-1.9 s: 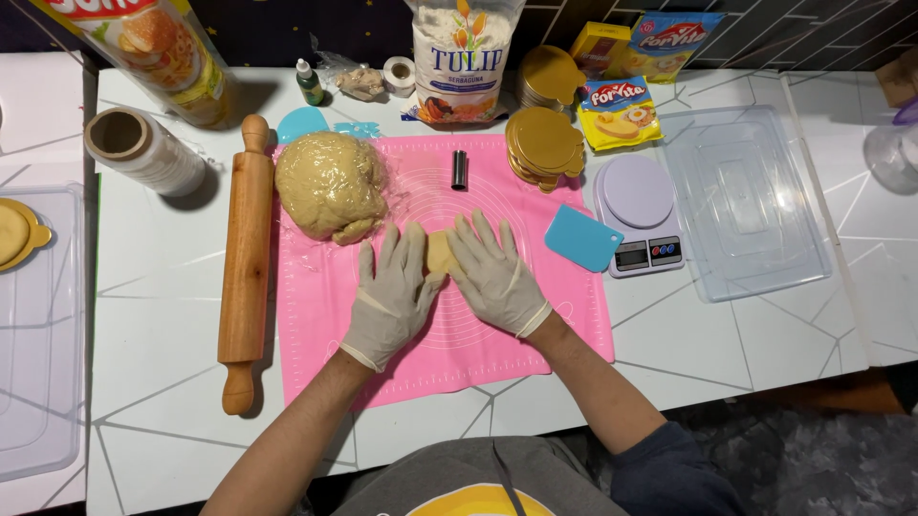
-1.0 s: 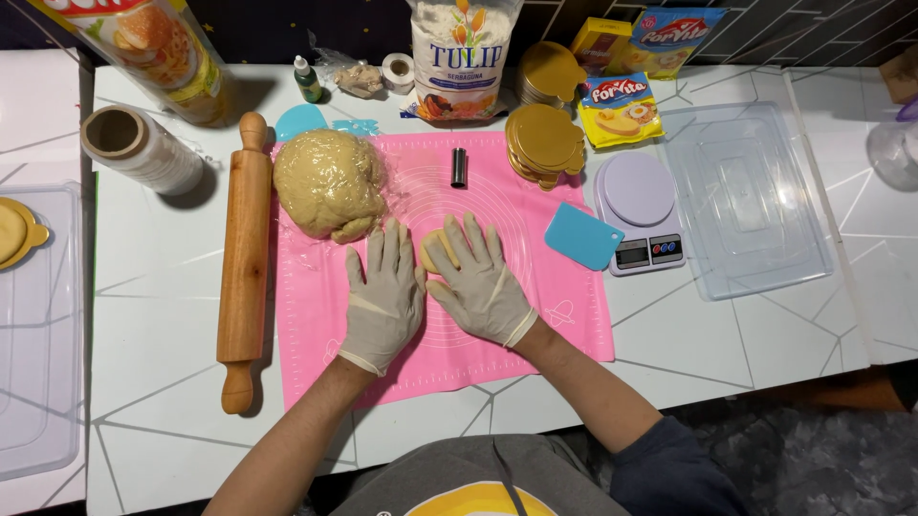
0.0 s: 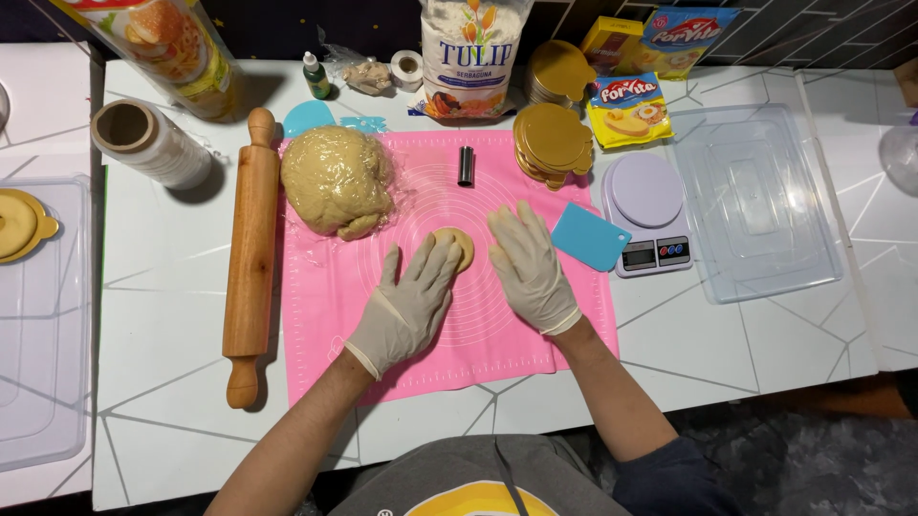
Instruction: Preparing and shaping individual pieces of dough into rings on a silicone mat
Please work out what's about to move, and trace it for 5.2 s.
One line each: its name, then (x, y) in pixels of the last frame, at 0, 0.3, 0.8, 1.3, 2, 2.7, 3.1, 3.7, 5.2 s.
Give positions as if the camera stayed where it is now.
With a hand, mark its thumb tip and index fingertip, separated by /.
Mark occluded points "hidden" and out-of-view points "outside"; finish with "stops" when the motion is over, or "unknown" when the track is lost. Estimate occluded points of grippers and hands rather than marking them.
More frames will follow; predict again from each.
left hand: (448, 297)/(456, 251) (460, 301)/(465, 254) (473, 305)/(474, 250) (480, 300)/(479, 248) (395, 263)/(402, 225) (429, 270)/(431, 227) (451, 289)/(453, 246) (433, 272)/(426, 241) (431, 296)/(446, 241)
right hand: (491, 252)/(486, 220) (500, 244)/(495, 218) (500, 242)/(494, 220) (497, 245)/(489, 223) (445, 281)/(447, 235) (475, 250)/(472, 213) (486, 246)/(482, 219) (454, 271)/(446, 231) (474, 288)/(453, 261)

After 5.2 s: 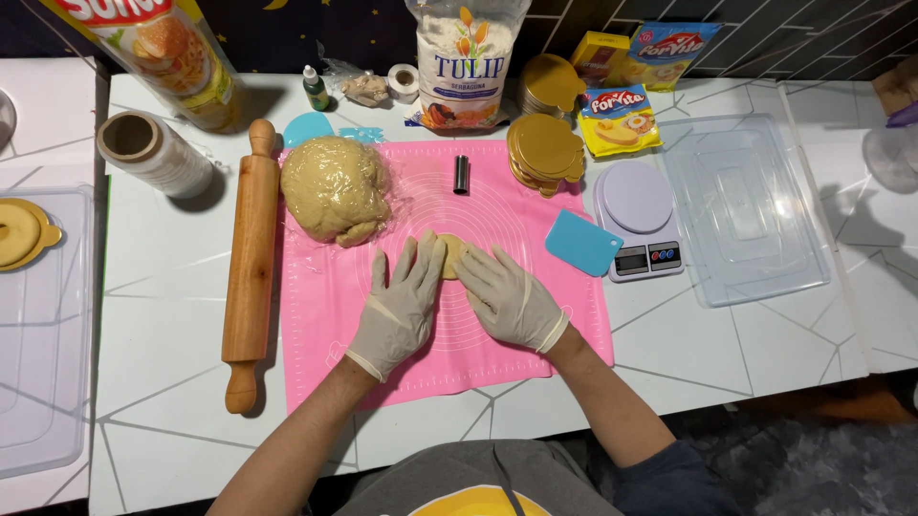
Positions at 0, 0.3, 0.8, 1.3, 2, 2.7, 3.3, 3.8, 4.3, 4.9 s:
small metal tube cutter: (460, 175) (460, 175) (457, 174) (471, 207) (448, 246) stops
left hand: (429, 301)/(443, 246) (434, 313)/(453, 261) (451, 311)/(467, 268) (400, 263)/(401, 231) (406, 268)/(402, 232) (407, 269)/(404, 234) (408, 270)/(405, 234) (407, 270)/(406, 235) (414, 274)/(416, 235) (428, 297)/(439, 254)
right hand: (470, 293)/(449, 266) (487, 265)/(471, 245) (446, 163)/(467, 131) (445, 227)/(443, 193) (445, 261)/(437, 248) (451, 266)/(436, 238) (448, 270)/(454, 256) (451, 269)/(449, 251) (442, 269)/(432, 248) (443, 259)/(449, 253)

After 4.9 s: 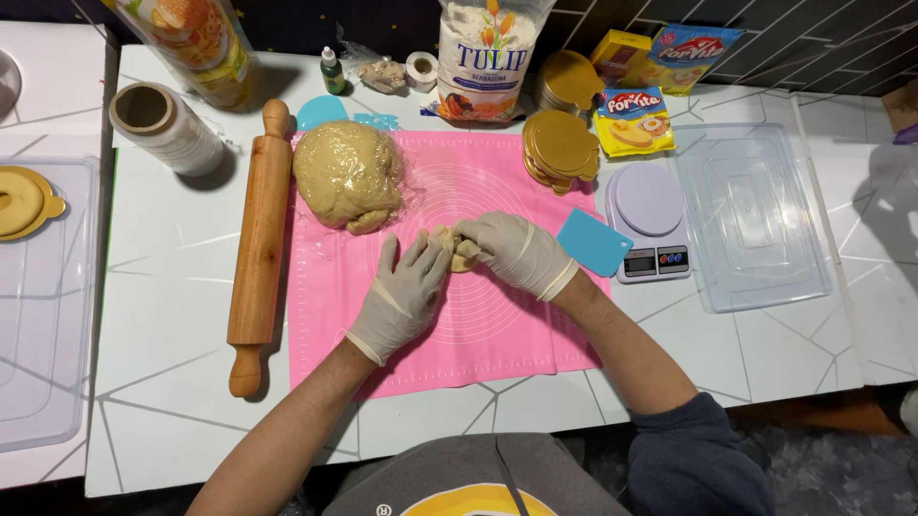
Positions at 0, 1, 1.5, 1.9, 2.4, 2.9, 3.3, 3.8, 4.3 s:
left hand: (438, 289)/(452, 246) (431, 265)/(441, 231) (429, 270)/(439, 231) (429, 270)/(439, 231) (428, 268)/(438, 231) (429, 268)/(438, 231) (431, 270)/(442, 232) (446, 273)/(454, 257) (437, 256)/(434, 226)
right hand: (459, 251)/(464, 246) (467, 235)/(462, 231) (458, 248)/(458, 242) (463, 242)/(450, 221) (461, 263)/(461, 252) (458, 255)/(466, 257) (461, 262)/(455, 250) (460, 247)/(457, 232) (489, 219)/(482, 203)

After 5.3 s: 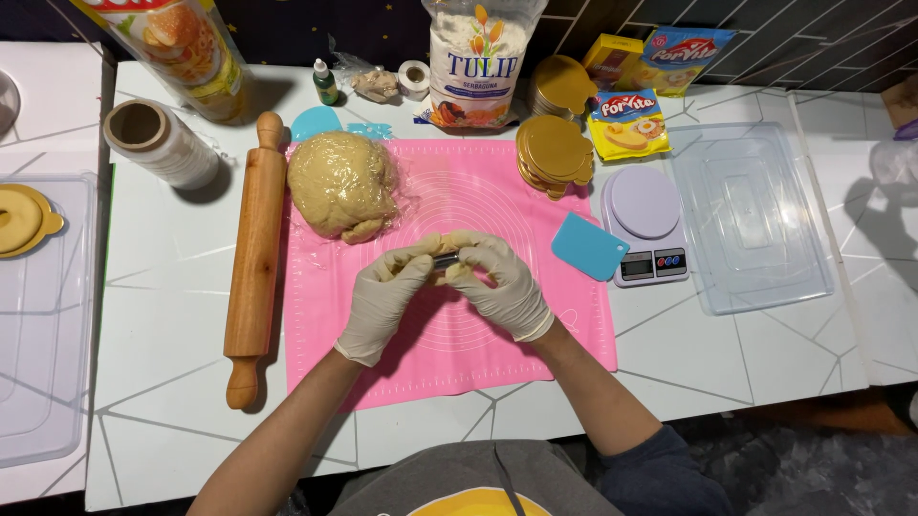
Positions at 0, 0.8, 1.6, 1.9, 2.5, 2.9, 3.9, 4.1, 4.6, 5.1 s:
small metal tube cutter: (446, 261) (446, 256) (472, 186) (466, 169) stops
round gold cake board: (554, 148) (554, 148) (554, 148) (554, 148) (554, 148) (554, 148) (571, 145) (494, 214) (373, 231) (382, 237)
left hand: (440, 259)/(439, 246) (442, 262)/(438, 241) (433, 263)/(425, 253) (408, 250)/(406, 248) (381, 230)/(367, 229) (397, 241)/(380, 231) (425, 269)/(431, 252) (454, 285)/(433, 240) (362, 241)/(363, 217) (370, 258)/(366, 228)
right hand: (435, 267)/(442, 251) (444, 255)/(449, 255) (460, 195)/(469, 189) (462, 169)/(469, 164) (487, 245)/(484, 231) (496, 240)/(494, 226) (586, 146)/(597, 144) (516, 203)/(523, 193) (458, 244)/(462, 222) (448, 247)/(450, 230)

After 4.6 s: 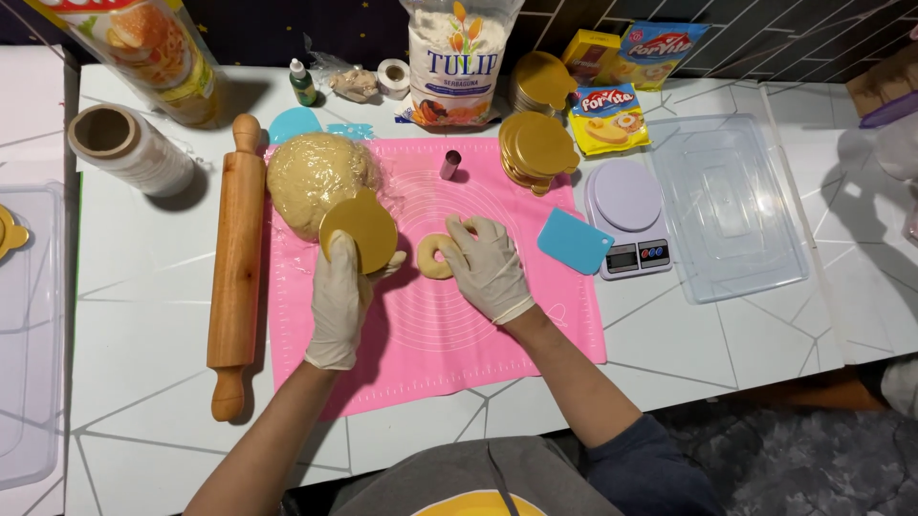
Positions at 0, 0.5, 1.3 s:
round gold cake board: (359, 235) (367, 241) (404, 258)
left hand: (348, 245)/(347, 221) (356, 263)/(351, 233) (387, 271)/(372, 222)
right hand: (445, 246)/(448, 223) (435, 249)/(436, 231) (424, 263)/(421, 255)

